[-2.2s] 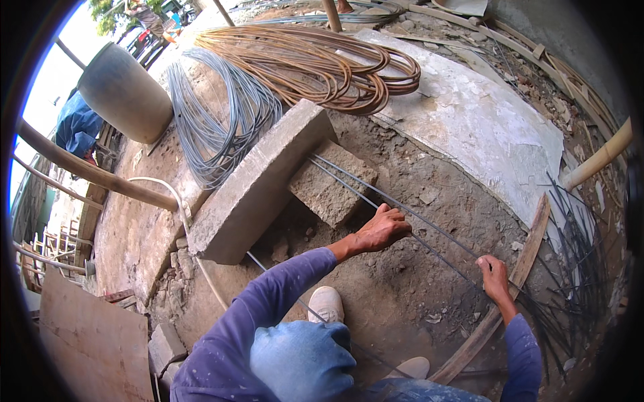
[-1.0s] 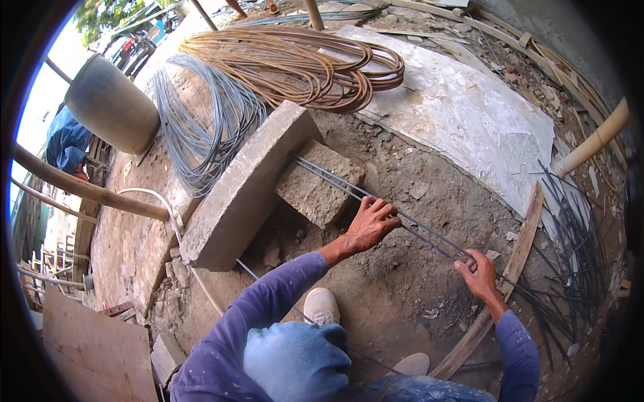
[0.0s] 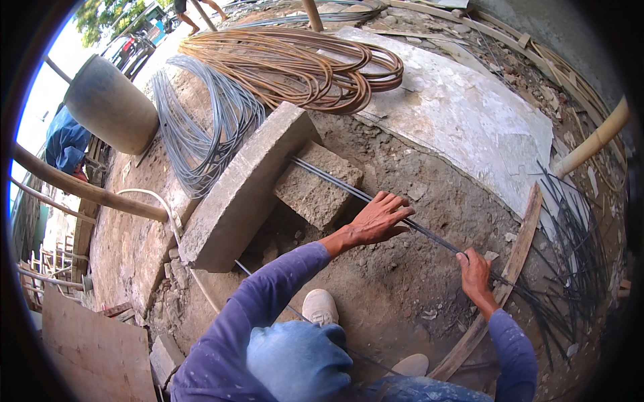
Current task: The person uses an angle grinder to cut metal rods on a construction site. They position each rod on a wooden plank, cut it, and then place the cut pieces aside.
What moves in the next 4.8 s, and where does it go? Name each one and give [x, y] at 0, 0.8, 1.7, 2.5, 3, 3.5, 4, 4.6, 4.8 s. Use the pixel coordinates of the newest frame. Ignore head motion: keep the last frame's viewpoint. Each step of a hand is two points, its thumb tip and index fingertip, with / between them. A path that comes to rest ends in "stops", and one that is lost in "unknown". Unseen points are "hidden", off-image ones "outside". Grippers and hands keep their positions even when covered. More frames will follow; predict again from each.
pair of thin steel rods: [415, 225] [416, 227] [416, 228] [438, 246] [445, 244] [448, 242] [445, 238] [443, 233] [442, 233]
left hand: [408, 229]/[413, 213] [422, 235]/[400, 225] [423, 236]/[401, 226] [406, 228]/[386, 218] [399, 220]/[381, 209] [399, 216]/[379, 205] [399, 217]/[381, 206] [397, 211]/[383, 204] [398, 212]/[384, 205]
right hand: [459, 255]/[465, 260] [458, 255]/[468, 262] [458, 256]/[469, 262] [426, 285]/[441, 268] [459, 322]/[465, 317] [487, 358]/[491, 357] [471, 336]/[475, 333] [459, 337]/[462, 334] [459, 335]/[462, 332]

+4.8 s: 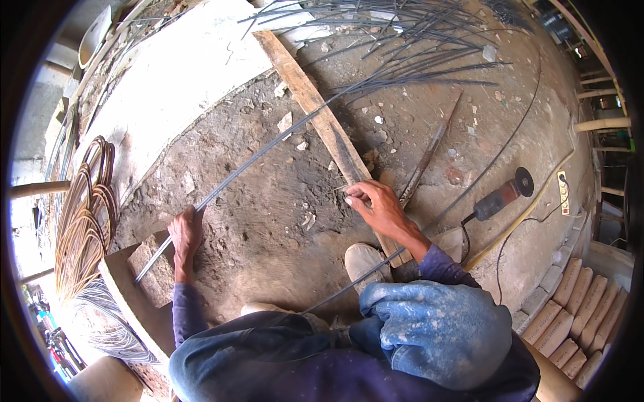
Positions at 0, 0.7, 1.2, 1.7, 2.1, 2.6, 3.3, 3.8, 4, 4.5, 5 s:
pair of thin steel rods: [245, 166] [207, 199] [182, 217] [208, 191] [244, 167] [257, 158] [237, 175] [215, 194] [203, 204] [209, 199] [218, 191]
angle grinder: [503, 195] [503, 195] [503, 195] [503, 195] [503, 195] [507, 193] [492, 146] [383, 160] [411, 153] [416, 152] [390, 136]
left hand: [202, 208]/[192, 219] [215, 205]/[205, 214] [217, 206]/[206, 215] [261, 180]/[250, 174] [254, 177]/[238, 181] [253, 175]/[239, 178] [255, 174]/[244, 168] [260, 176]/[249, 166] [261, 172]/[253, 165] [262, 170]/[250, 162] [313, 199]/[304, 178]
right hand: [349, 199]/[351, 192] [274, 130]/[279, 123] [265, 148]/[284, 147] [259, 157]/[270, 156] [297, 156]/[302, 139] [493, 190]/[505, 210] [471, 152]/[473, 152] [390, 180]/[381, 166] [415, 170]/[411, 150] [412, 164]/[415, 149] [370, 143]/[375, 139]

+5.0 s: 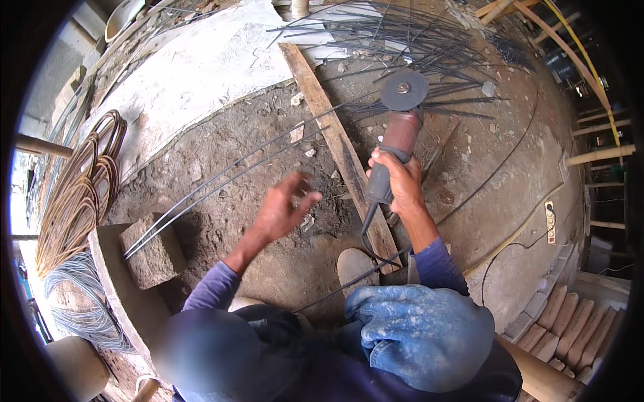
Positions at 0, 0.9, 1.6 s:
angle grinder: [399, 137] [324, 163] [291, 163]
left hand: [317, 200]/[310, 181] [338, 183]/[334, 177] [304, 175]/[310, 167]
right hand: [375, 153]/[379, 150] [315, 208]/[341, 168] [307, 215]/[328, 184]

